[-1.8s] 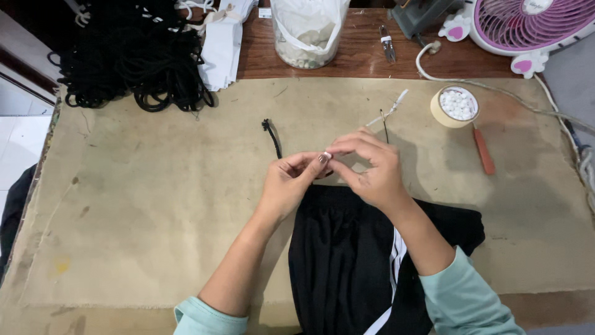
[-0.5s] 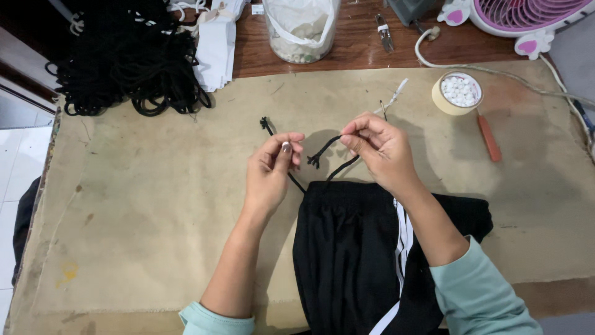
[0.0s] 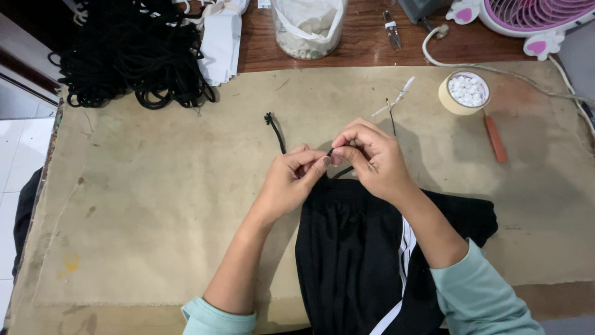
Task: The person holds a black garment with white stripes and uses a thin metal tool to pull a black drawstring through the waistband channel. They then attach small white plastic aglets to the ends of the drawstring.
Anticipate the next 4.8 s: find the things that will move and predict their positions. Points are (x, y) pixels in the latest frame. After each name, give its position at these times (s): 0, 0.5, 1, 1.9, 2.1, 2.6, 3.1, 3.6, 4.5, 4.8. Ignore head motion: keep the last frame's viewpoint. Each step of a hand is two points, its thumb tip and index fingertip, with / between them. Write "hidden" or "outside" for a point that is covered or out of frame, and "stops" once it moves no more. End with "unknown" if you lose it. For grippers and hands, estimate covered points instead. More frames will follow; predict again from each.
black drawstring: (331, 152) (327, 158) (329, 163) (332, 159) (333, 157) (337, 161) (339, 170) (347, 166) (336, 148) (333, 149)
left hand: (327, 162)/(334, 163) (325, 171)/(321, 159) (332, 171)/(323, 160) (332, 158)/(327, 152) (332, 160)/(325, 156) (340, 167)/(332, 155) (336, 163)/(324, 175) (320, 147)/(309, 180) (322, 156)/(330, 139) (318, 147)/(317, 134)
right hand: (332, 147)/(332, 149) (330, 150)/(331, 155) (332, 147)/(338, 165) (337, 151)/(333, 163) (335, 158)/(327, 152) (340, 160)/(340, 168) (334, 159)/(345, 169) (317, 169)/(318, 168) (337, 147)/(337, 146) (335, 148)/(336, 148)

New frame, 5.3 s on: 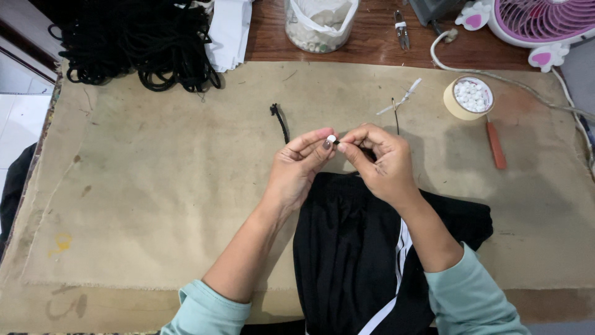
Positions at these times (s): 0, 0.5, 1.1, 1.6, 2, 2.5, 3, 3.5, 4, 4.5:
black drawstring: (337, 142) (342, 142) (362, 152) (340, 147) (339, 149) (346, 153) (324, 142) (324, 144) (318, 148) (316, 148)
small white plastic aglet: (331, 139) (336, 139) (335, 142) (332, 141) (332, 144) (322, 141) (302, 130) stops
thin metal threading tool: (396, 119) (396, 119) (396, 119) (396, 119) (396, 119) (397, 118) (334, 145) (338, 145) (332, 146) (328, 146)
left hand: (331, 143)/(330, 130) (337, 146)/(332, 133) (336, 144)/(333, 137) (333, 142)/(332, 132) (335, 146)/(332, 135) (322, 141)/(324, 133) (300, 130)/(303, 122) stops
right hand: (339, 143)/(340, 144) (343, 142)/(346, 145) (339, 142)/(341, 146) (336, 145)/(346, 141) (337, 142)/(342, 144) (403, 123)/(405, 125) (348, 155)/(335, 150) (349, 155)/(335, 151) (336, 153)/(325, 146) (332, 153)/(323, 149)

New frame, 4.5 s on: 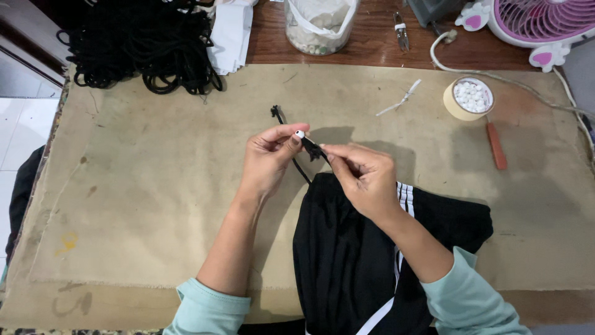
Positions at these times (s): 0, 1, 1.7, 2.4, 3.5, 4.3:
small white plastic aglet: (299, 135) (305, 139) (311, 142) (309, 138) (310, 138) (313, 140)
left hand: (302, 134)/(303, 125) (315, 140)/(313, 127) (318, 142)/(316, 132) (313, 138)/(307, 130) (314, 138)/(311, 131) (318, 141)/(315, 133)

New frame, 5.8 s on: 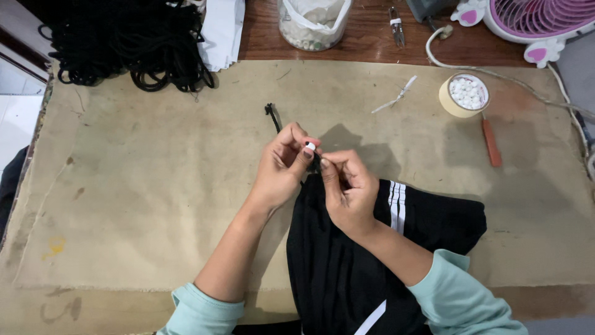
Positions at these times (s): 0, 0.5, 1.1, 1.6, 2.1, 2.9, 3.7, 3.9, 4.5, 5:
black drawstring: (315, 164) (315, 162) (315, 160) (310, 158) (315, 167) (327, 164) (338, 152) (337, 156) (341, 145) (337, 142)
small white plastic aglet: (311, 146) (308, 145) (309, 143) (302, 139) (320, 154) (323, 161) (329, 159) (332, 159) (330, 153) (315, 147)
thin metal threading tool: (320, 155) (318, 155) (317, 153) (312, 150) (346, 149) (391, 156) stops
left hand: (315, 144)/(316, 143) (311, 144)/(312, 143) (310, 142)/(318, 142) (306, 137)/(313, 142) (322, 151)/(321, 156) (322, 157)/(318, 162) (331, 162)/(333, 160) (334, 164)/(335, 162) (329, 157)/(338, 155) (314, 148)/(322, 146)
right hand: (327, 162)/(322, 159) (323, 160)/(319, 157) (322, 156)/(317, 155) (318, 154)/(315, 155) (353, 143)/(350, 141) (326, 159)/(331, 162) (334, 161)/(330, 140) (337, 151)/(337, 152) (346, 150)/(348, 115) (356, 131)/(361, 142)

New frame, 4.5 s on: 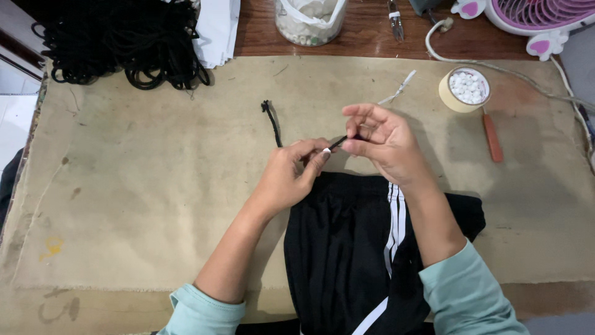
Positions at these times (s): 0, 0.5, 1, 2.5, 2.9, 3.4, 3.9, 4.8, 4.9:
black drawstring: (338, 142) (334, 139) (341, 138) (313, 134) (310, 140) (312, 163) (315, 137) (333, 146) (332, 146)
small white plastic aglet: (326, 151) (312, 145) (319, 149) hidden hidden hidden hidden (345, 183) (346, 182)
left hand: (326, 155)/(335, 153) (310, 146)/(319, 143) (313, 148)/(328, 143) (323, 141)/(324, 150) (311, 141)/(312, 149) (314, 173)/(317, 176) (309, 137)/(311, 134) (329, 153)/(335, 152) (328, 151)/(333, 152)
right hand: (343, 148)/(345, 111) (354, 128)/(359, 139) (362, 126)/(362, 124) (327, 144)/(338, 158) (320, 142)/(322, 151) (317, 166)/(321, 170) (322, 143)/(322, 147) (339, 138)/(336, 134) (339, 140)/(338, 136)

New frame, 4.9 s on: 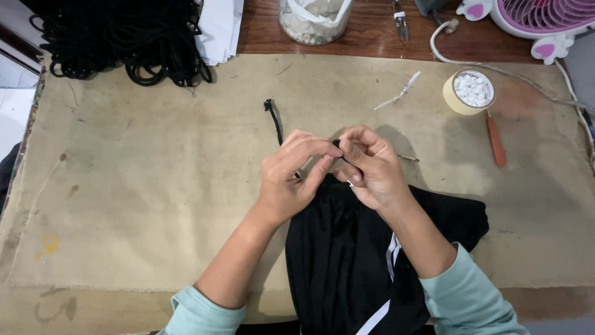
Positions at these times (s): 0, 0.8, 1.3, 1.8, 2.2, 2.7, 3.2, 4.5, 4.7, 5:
black drawstring: (337, 147) (330, 142) (331, 142) (329, 137) (330, 137) (330, 142) (330, 140) (332, 147) (331, 149) (336, 152)
small white plastic aglet: (351, 183) (346, 177) (343, 173) (344, 169) (344, 169) (343, 170) (342, 170) hidden hidden hidden
left hand: (334, 153)/(340, 153) (331, 145)/(328, 135) (330, 143)/(328, 138) (328, 140)/(325, 134) (330, 140)/(329, 135) (327, 139)/(331, 138) (327, 141)/(320, 136) (322, 147)/(323, 151) (321, 148)/(322, 150) (328, 153)/(327, 155)
right hand: (344, 141)/(342, 136) (335, 140)/(332, 138) (339, 141)/(332, 137) (336, 137)/(332, 136) (337, 136)/(334, 133) (335, 136)/(334, 134) (337, 138)/(332, 136) (340, 154)/(337, 138) (337, 156)/(332, 144) (336, 161)/(333, 143)

